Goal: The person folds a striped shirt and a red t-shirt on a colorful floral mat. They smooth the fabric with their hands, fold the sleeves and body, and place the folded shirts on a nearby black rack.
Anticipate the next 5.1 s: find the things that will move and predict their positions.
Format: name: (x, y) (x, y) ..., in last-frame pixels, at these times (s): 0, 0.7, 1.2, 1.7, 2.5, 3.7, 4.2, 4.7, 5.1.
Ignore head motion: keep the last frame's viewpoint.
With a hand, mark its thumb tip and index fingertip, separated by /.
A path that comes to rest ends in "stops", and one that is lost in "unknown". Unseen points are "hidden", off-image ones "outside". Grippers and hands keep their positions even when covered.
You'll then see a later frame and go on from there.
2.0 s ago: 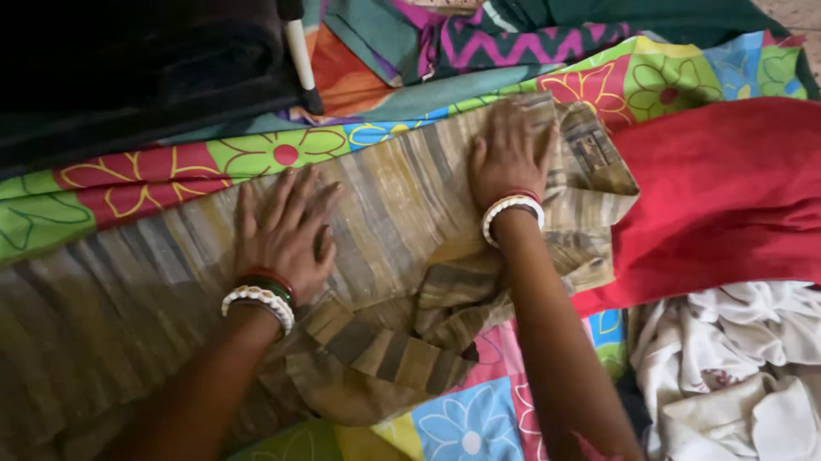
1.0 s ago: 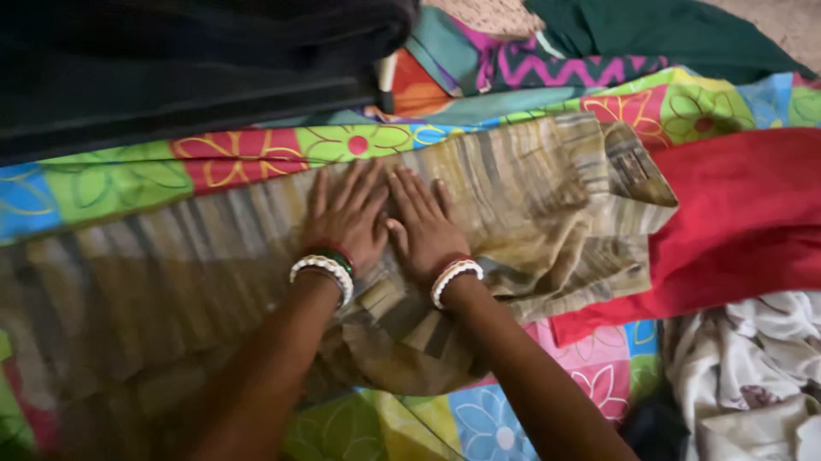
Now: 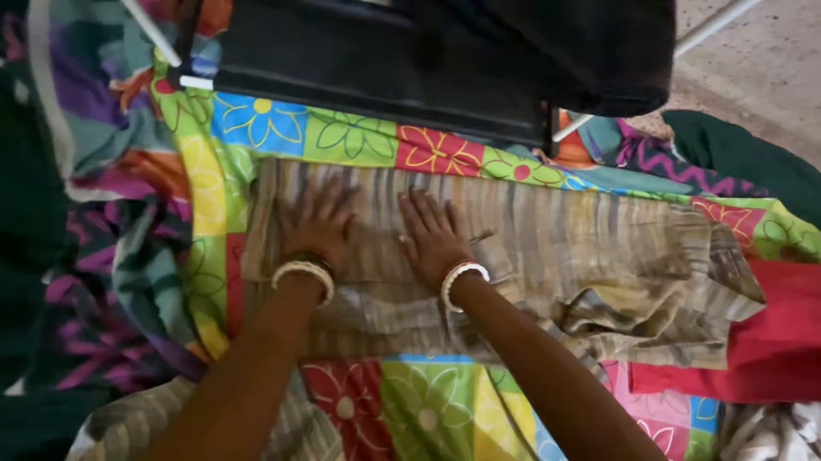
brown striped shirt: (494, 266) (494, 266) (436, 249) (441, 237) (468, 251) (466, 242) (457, 242) (456, 236) (454, 248)
left hand: (354, 225)/(358, 191) (384, 256)/(385, 207) (487, 331)/(525, 301) (512, 316)/(531, 279) (434, 164)/(441, 160) (372, 193)/(360, 188) (219, 193)/(241, 189) (246, 176)/(252, 169) (242, 196)/(234, 189)
right hand: (403, 238)/(407, 195) (427, 239)/(426, 199) (542, 290)/(536, 277) (532, 291)/(523, 281) (610, 284)/(600, 261) (472, 302)/(460, 271) (473, 282)/(462, 266) (495, 281)/(486, 259) (501, 286)/(491, 257)

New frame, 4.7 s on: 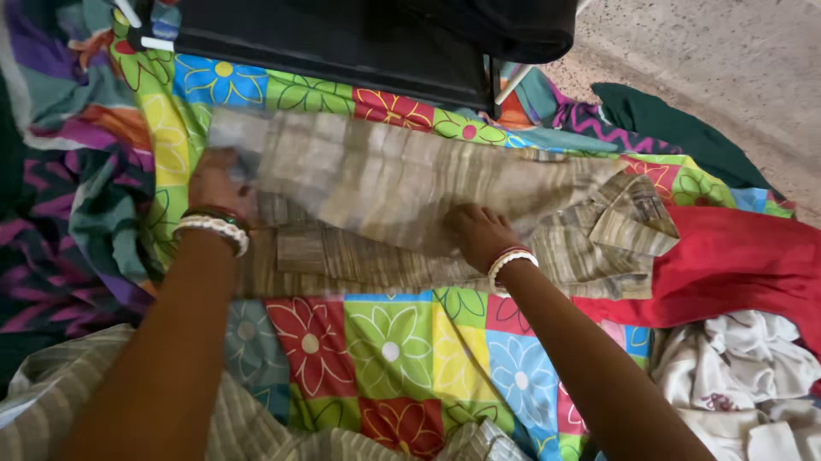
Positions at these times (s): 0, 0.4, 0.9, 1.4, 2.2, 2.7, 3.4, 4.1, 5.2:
brown striped shirt: (423, 207) (423, 219) (425, 214) (431, 209) (433, 208) (447, 213) (468, 211) stops
left hand: (223, 158)/(228, 152) (220, 177)/(212, 172) (303, 198)/(281, 146) (454, 245)/(473, 214) (483, 220)/(483, 202) (490, 196)/(496, 165) (484, 195)/(494, 163) (479, 191)/(488, 161) (475, 190)/(484, 159)
right hand: (460, 242)/(451, 223) (465, 246)/(456, 222) (492, 238)/(484, 211) (551, 217)/(559, 198) (571, 209)/(567, 209) (566, 162)/(563, 155) (576, 160)/(580, 155) (512, 175)/(518, 145) (562, 148)/(586, 129)

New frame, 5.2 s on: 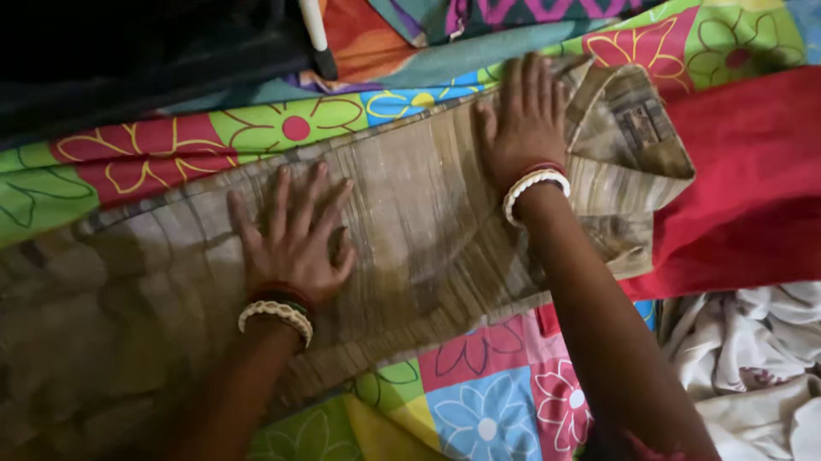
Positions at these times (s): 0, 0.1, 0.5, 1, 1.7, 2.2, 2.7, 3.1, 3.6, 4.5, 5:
brown striped shirt: (359, 256) (359, 256) (359, 256) (359, 256) (359, 256) (323, 248) (345, 233) (354, 263) (434, 238) (446, 225) (418, 234)
left hand: (344, 236)/(344, 180) (346, 232)/(347, 178) (352, 231)/(352, 175) (350, 232)/(353, 178) (314, 280)/(312, 233) outside outside outside (315, 276)/(321, 233) (229, 256)/(182, 198) (221, 264)/(203, 233)
right hand: (483, 104)/(521, 55) (497, 89)/(539, 44) (454, 158)/(487, 104) (521, 134)/(545, 91) (415, 260)/(423, 199) (203, 370)/(148, 328) (172, 390)/(126, 342) (124, 360)/(129, 294) (359, 231)/(346, 205) (335, 276)/(336, 220) (278, 304)/(265, 244)

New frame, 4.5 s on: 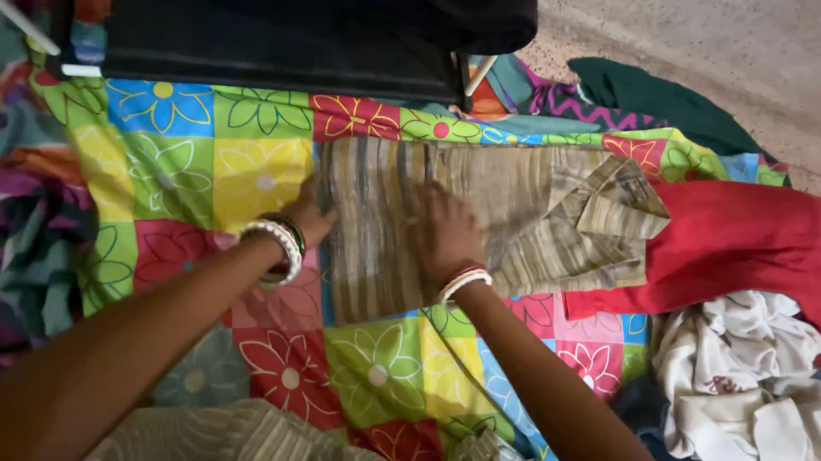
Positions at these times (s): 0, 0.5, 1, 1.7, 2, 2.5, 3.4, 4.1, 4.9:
brown striped shirt: (481, 224) (459, 225) (336, 225) (408, 223) (402, 218) (402, 209) (395, 216) (315, 205) (387, 207)
left hand: (340, 208)/(315, 171) (331, 215)/(316, 200) (187, 191)/(153, 161) (384, 217)/(386, 175) (338, 231)/(353, 188) (345, 251)/(349, 201) (330, 228)/(316, 179) (230, 174)/(174, 105) (370, 215)/(372, 175)
right hand: (413, 226)/(423, 188) (379, 230)/(382, 190) (325, 256)/(318, 219) (399, 228)/(413, 209) (398, 221)/(416, 190) (406, 207)/(420, 169) (399, 198)/(412, 162) (376, 236)/(380, 208) (423, 199)/(435, 171)

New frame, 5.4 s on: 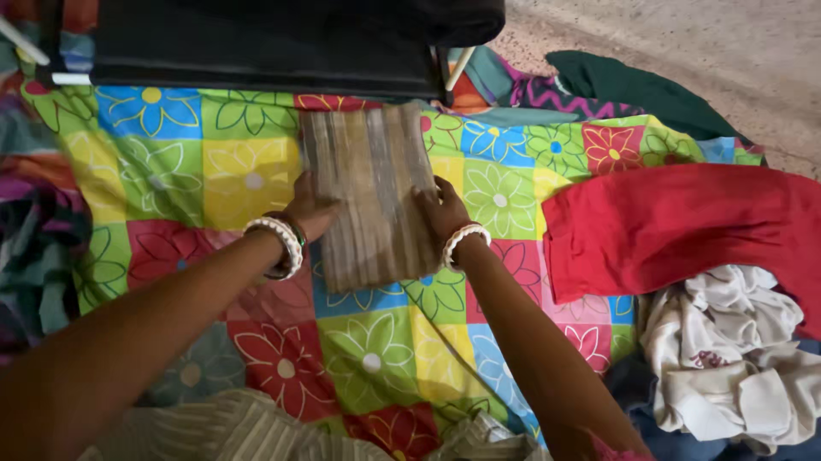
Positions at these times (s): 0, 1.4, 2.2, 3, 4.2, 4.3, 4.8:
brown striped shirt: (372, 196) (349, 224) stops
left hand: (337, 203)/(305, 164) (360, 199)/(361, 162) (329, 242)/(331, 199) (324, 246)/(328, 204) (302, 252)/(310, 216) (302, 228)/(300, 188) (356, 234)/(360, 195)
right hand: (417, 190)/(436, 177) (366, 206)/(371, 166) (366, 248)/(370, 204) (350, 282)/(352, 232) (372, 285)/(376, 237) (396, 262)/(410, 218) (352, 246)/(358, 201)

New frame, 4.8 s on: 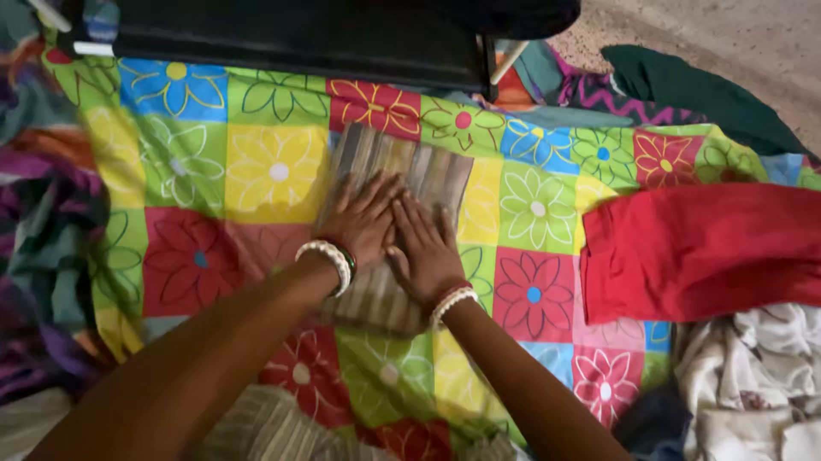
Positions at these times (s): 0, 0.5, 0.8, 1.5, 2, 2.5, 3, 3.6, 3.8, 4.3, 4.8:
brown striped shirt: (391, 228) (391, 228) (391, 228) (391, 228) (391, 228) (391, 228) (392, 235) (434, 213) (506, 206) outside outside
left hand: (392, 234)/(399, 192) (398, 191)/(402, 153) (392, 178)/(392, 140) (386, 206)/(392, 165) (349, 187)/(339, 145) (383, 244)/(390, 199) (366, 197)/(340, 161) (329, 127)/(304, 5) (326, 82)/outside outside outside
right hand: (390, 249)/(400, 202) (403, 209)/(408, 161) (415, 193)/(431, 153) (398, 228)/(405, 184) (430, 230)/(446, 189) (407, 257)/(425, 211) (442, 234)/(459, 229) (564, 213)/(588, 124) (701, 205)/(690, 79) outside outside

